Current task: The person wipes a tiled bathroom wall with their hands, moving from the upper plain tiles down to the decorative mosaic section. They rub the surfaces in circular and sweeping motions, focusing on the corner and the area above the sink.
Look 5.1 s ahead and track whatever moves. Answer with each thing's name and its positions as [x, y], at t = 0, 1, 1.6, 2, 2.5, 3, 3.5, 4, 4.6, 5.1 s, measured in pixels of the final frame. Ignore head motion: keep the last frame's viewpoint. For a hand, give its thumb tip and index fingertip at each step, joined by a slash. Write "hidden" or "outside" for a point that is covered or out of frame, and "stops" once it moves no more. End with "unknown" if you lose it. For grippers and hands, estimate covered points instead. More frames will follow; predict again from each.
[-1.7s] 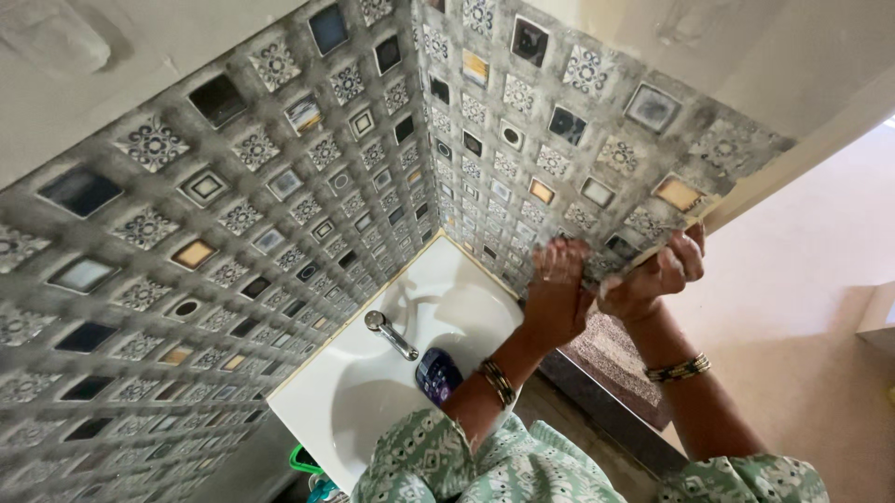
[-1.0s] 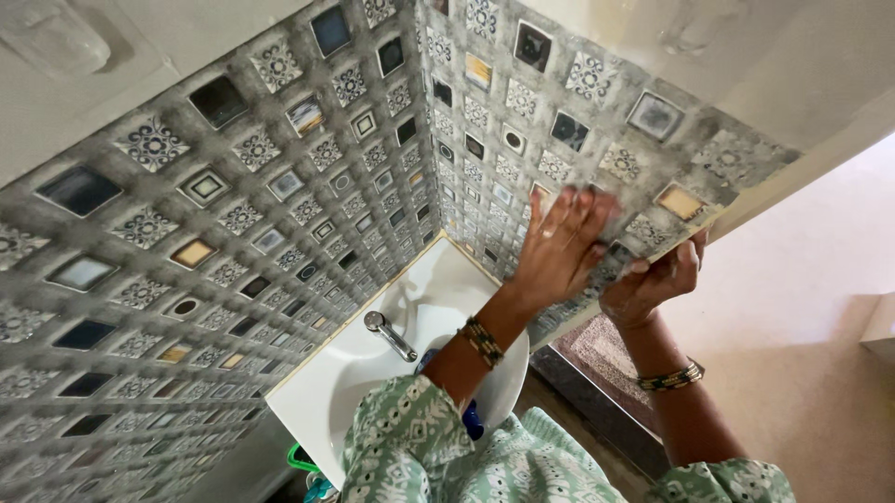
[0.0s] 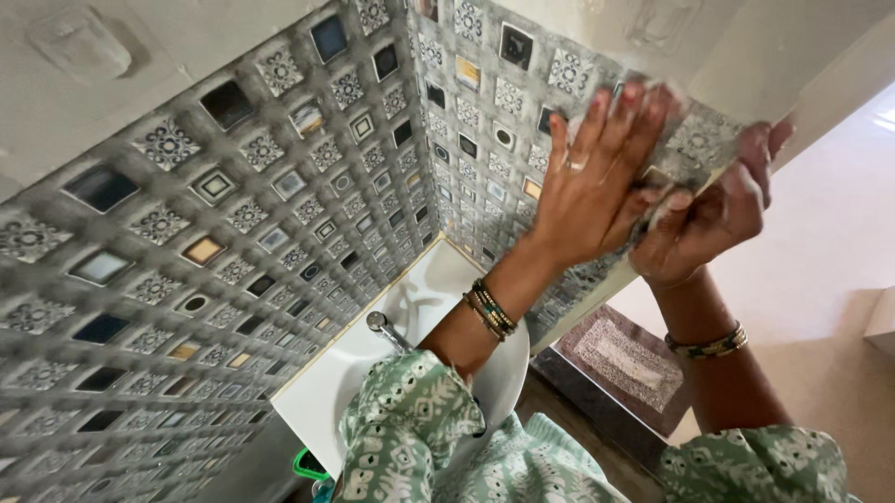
dark scrub pad: hidden [584, 162] [560, 158] hidden hidden hidden hidden hidden hidden hidden
left hand: [644, 193]/[640, 122] [605, 164]/[565, 86] [570, 173]/[545, 100] [553, 161]/[559, 103] [545, 157]/[562, 109] [539, 179]/[553, 131] [530, 178]/[554, 144] [506, 219]/[537, 194] [529, 229]/[534, 190] [542, 252]/[523, 212]
right hand: [676, 202]/[726, 175] [700, 188]/[717, 173] [690, 182]/[702, 172] [694, 184]/[705, 176] [698, 179]/[708, 172] [690, 188]/[698, 178] [686, 191]/[690, 181] [689, 196]/[692, 183] [683, 197]/[687, 185] [682, 199]/[681, 186]

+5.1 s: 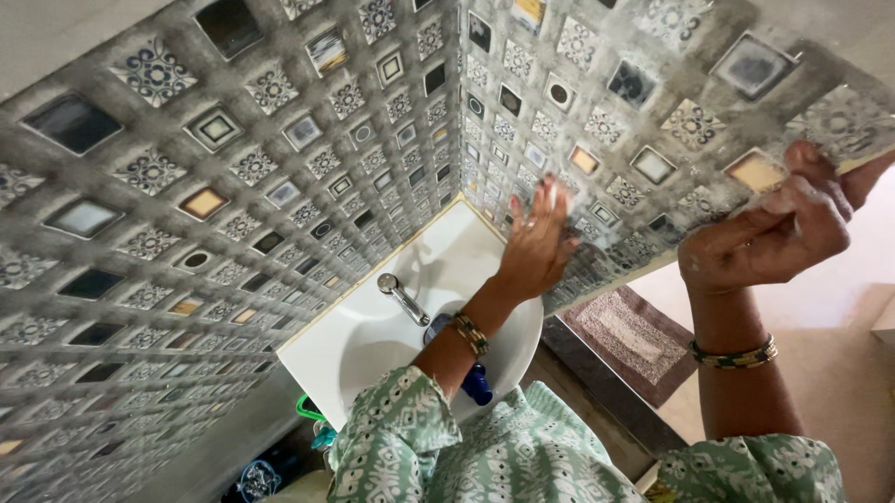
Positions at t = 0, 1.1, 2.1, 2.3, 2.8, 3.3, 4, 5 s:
left hand: [577, 236]/[562, 189] [571, 191]/[538, 140] [568, 166]/[580, 114] [551, 202]/[560, 159] [616, 216]/[612, 160] [647, 172]/[662, 108] [624, 267]/[638, 228] [634, 271]/[645, 230]
right hand: [780, 204]/[786, 188] [793, 194]/[791, 176] [798, 198]/[799, 186] [799, 196]/[800, 184] [789, 204]/[792, 190] [795, 206]/[853, 208] [827, 223]/outside [817, 268]/outside

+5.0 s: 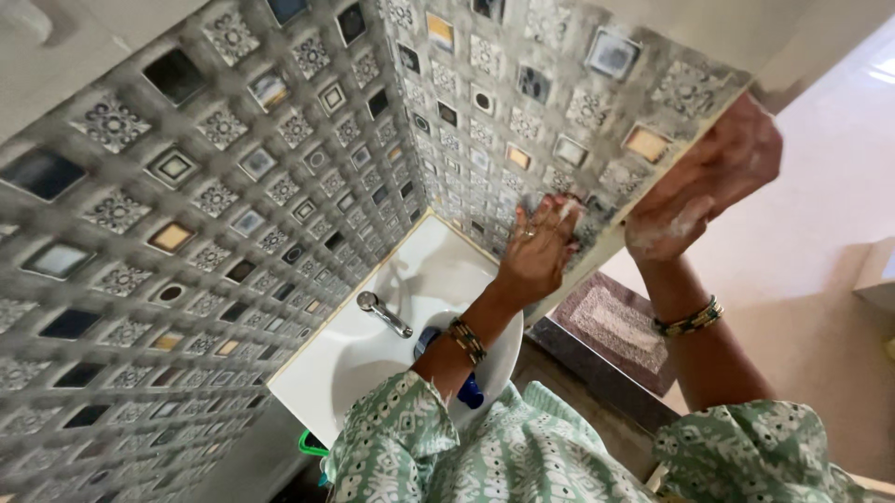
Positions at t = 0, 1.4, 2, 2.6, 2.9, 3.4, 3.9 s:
dark scrub pad: [571, 232] hidden hidden [569, 235] [540, 238] [550, 193] [508, 146]
left hand: [576, 244]/[576, 205] [718, 126]/[771, 68] [568, 276]/[608, 258] [583, 262]/[608, 247] [542, 235]/[533, 214] [541, 191]/[549, 154] [522, 145]/[487, 96]
right hand: [698, 202]/[755, 125] [744, 260]/[738, 219] [687, 262]/[695, 245] [665, 256]/[672, 241] [615, 234]/[631, 216] [602, 205]/[635, 149] [560, 200]/[545, 195]

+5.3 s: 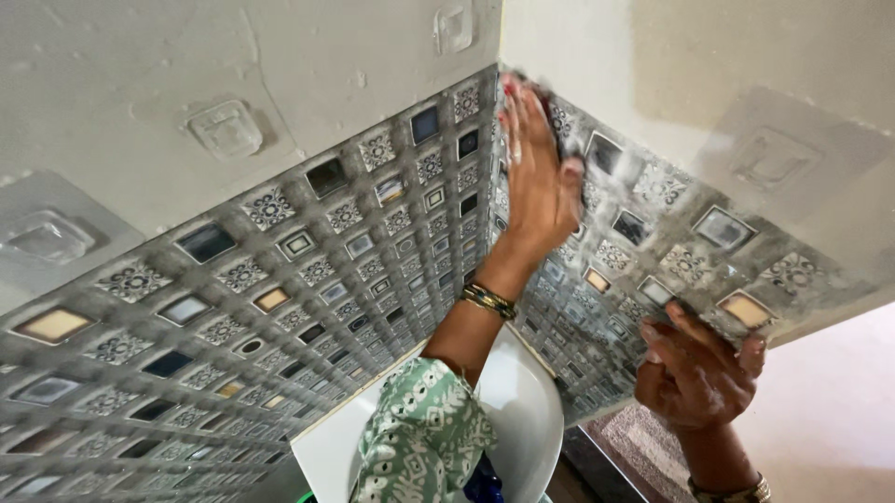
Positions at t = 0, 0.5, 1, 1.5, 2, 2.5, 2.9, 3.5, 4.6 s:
dark scrub pad: [557, 140] [569, 174] [576, 192] [532, 142] [533, 122] [526, 147] [510, 220] [524, 217] [532, 184]
left hand: [567, 166]/[520, 95] [573, 174]/[552, 107] [574, 178]/[562, 116] [527, 141]/[507, 93] [527, 138]/[508, 93] [527, 160]/[504, 115] [514, 223]/[495, 177] [529, 218]/[512, 173] [531, 193]/[517, 138]
right hand: [677, 344]/[648, 341] [675, 349]/[647, 337] [672, 341]/[645, 336] [673, 342]/[650, 339] [672, 341]/[648, 333] [665, 336]/[640, 324] stops

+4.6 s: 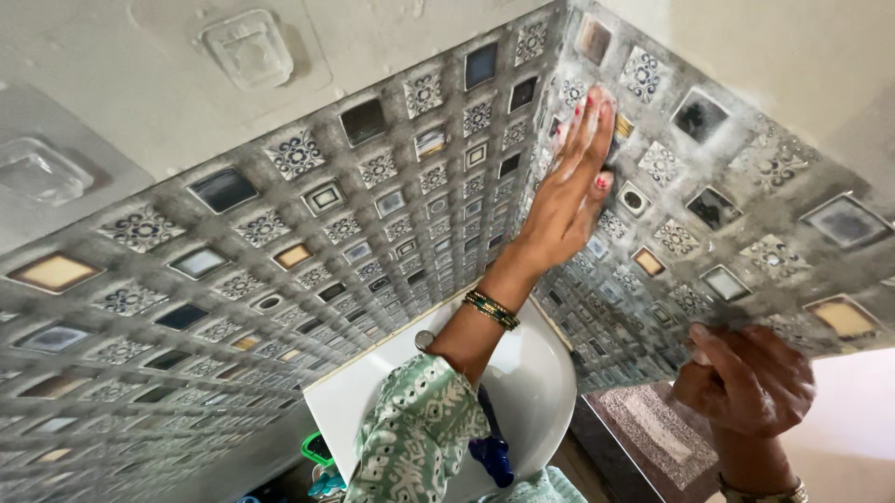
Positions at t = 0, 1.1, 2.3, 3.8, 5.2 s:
dark scrub pad: [610, 159] [650, 158] [592, 134] [574, 207] [593, 218]
left hand: [607, 169]/[600, 99] [645, 168]/[644, 99] [588, 169]/[576, 100] [578, 204]/[558, 156] [596, 213]/[572, 155]
right hand: [728, 346]/[703, 328] [716, 345]/[691, 328] [693, 339]/[670, 328] [695, 337]/[671, 324] [735, 444]/[711, 397]

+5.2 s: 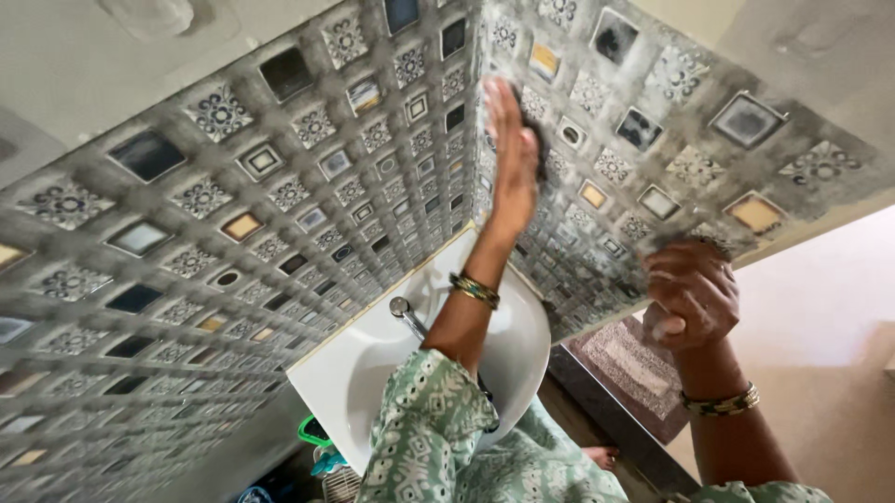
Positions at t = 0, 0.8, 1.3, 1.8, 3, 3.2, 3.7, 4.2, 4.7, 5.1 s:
dark scrub pad: [533, 142] [638, 219] [651, 248] [673, 265] [657, 299] [657, 291] [645, 282] [622, 294] [576, 289] [570, 304]
left hand: [533, 136]/[504, 83] [632, 217]/[620, 166] [665, 286]/[676, 236] [659, 319]/[685, 270] [649, 312]/[650, 255] [648, 310]/[650, 257] [641, 307]/[634, 244] [624, 305]/[608, 247] [570, 298]/[565, 261] [562, 305]/[570, 281]
right hand: [673, 321]/[656, 291] [786, 361]/[711, 333] [756, 347]/[699, 339] [668, 298]/[695, 287] [609, 302]/[668, 295] [579, 313]/[632, 311] [616, 316]/[672, 301] [566, 319]/[619, 309] [638, 338]/[624, 326] [716, 263]/[693, 229]

